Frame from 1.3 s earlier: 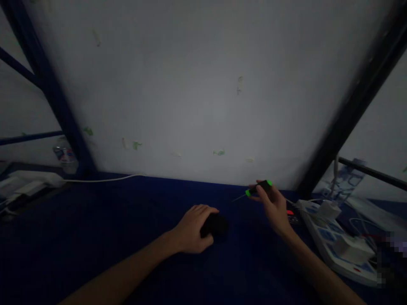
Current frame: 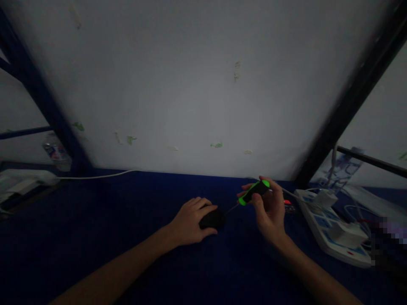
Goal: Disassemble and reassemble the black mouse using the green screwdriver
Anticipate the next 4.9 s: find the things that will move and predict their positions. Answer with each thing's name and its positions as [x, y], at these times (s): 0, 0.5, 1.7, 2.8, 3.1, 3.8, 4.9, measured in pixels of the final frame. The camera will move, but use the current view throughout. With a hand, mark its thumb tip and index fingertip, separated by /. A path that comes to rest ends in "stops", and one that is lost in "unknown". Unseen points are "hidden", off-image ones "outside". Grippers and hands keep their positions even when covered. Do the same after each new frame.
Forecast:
green and black screwdriver: [251, 195] [245, 196] [245, 203] [246, 201] [245, 200] stops
left hand: [217, 235]/[219, 208] [218, 235]/[219, 208] [219, 234]/[220, 209] [218, 234]/[219, 209] [217, 230]/[218, 207] [214, 226]/[216, 205] [214, 224]/[215, 203]
right hand: [253, 194]/[261, 178] [253, 200]/[255, 179] [250, 199]/[252, 189] [260, 199]/[253, 187] [260, 197]/[252, 185] [252, 195]/[254, 182] [252, 197]/[256, 188]

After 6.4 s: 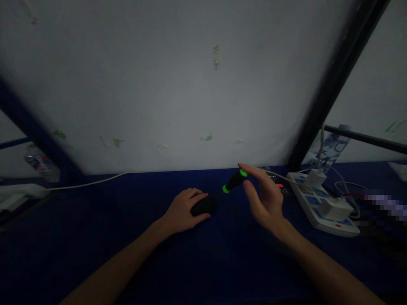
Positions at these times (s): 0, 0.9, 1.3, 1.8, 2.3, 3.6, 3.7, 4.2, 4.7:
right hand: [243, 183]/[241, 169] [244, 178]/[242, 165] [245, 179]/[242, 166] [241, 182]/[245, 168] [244, 182]/[244, 171] [246, 179]/[251, 174] [246, 178]/[252, 173] [247, 176]/[244, 172] [247, 176]/[245, 168]

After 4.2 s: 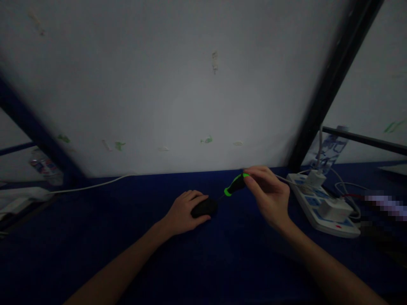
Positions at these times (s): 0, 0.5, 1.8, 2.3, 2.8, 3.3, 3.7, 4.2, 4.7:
right hand: [246, 178]/[243, 173] [246, 177]/[244, 170] [247, 177]/[242, 167] [238, 185]/[238, 168] [245, 186]/[239, 172] [242, 186]/[241, 172] [239, 187]/[238, 171] [241, 187]/[237, 173] [242, 183]/[240, 172]

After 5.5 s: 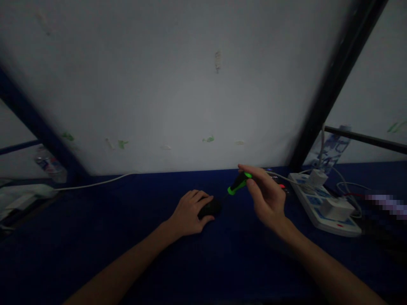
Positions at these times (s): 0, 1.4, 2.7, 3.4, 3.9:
green and black screwdriver: [237, 185] [242, 183] [218, 198] [215, 194] [215, 194]
right hand: [246, 182]/[242, 169] [238, 186]/[239, 169] [224, 201]/[223, 202] [221, 208]/[221, 211] [222, 211]/[222, 211]

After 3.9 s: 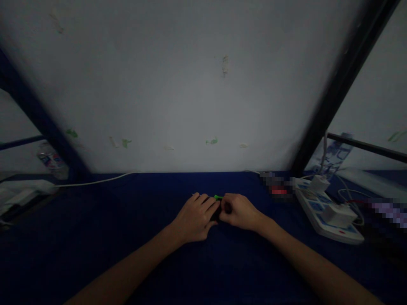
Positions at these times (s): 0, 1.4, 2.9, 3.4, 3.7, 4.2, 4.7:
black mouse body with circuit board: [216, 213] [202, 199] [211, 209] [212, 212] stops
left hand: [216, 223]/[221, 206] [208, 205]/[206, 190] [210, 223]/[212, 200] [209, 229]/[211, 207] [208, 231]/[211, 210] stops
right hand: [224, 214]/[224, 213] [232, 201]/[233, 200] [224, 207]/[216, 203] [224, 202]/[218, 204] [223, 205]/[219, 209] [217, 229]/[212, 210] [217, 226]/[213, 208]

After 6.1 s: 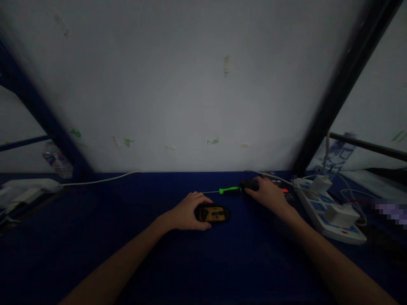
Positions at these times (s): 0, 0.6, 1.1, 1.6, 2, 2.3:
small mouse scroll wheel: hidden hidden [215, 215] [215, 215] [218, 201] [223, 195]
left hand: [209, 230]/[213, 206] [216, 239]/[219, 196] [209, 230]/[207, 218] stops
right hand: [247, 188]/[254, 184] [239, 185]/[240, 182] [216, 218]/[215, 216] [216, 216]/[214, 217] [218, 200]/[217, 204] [225, 194]/[225, 196]

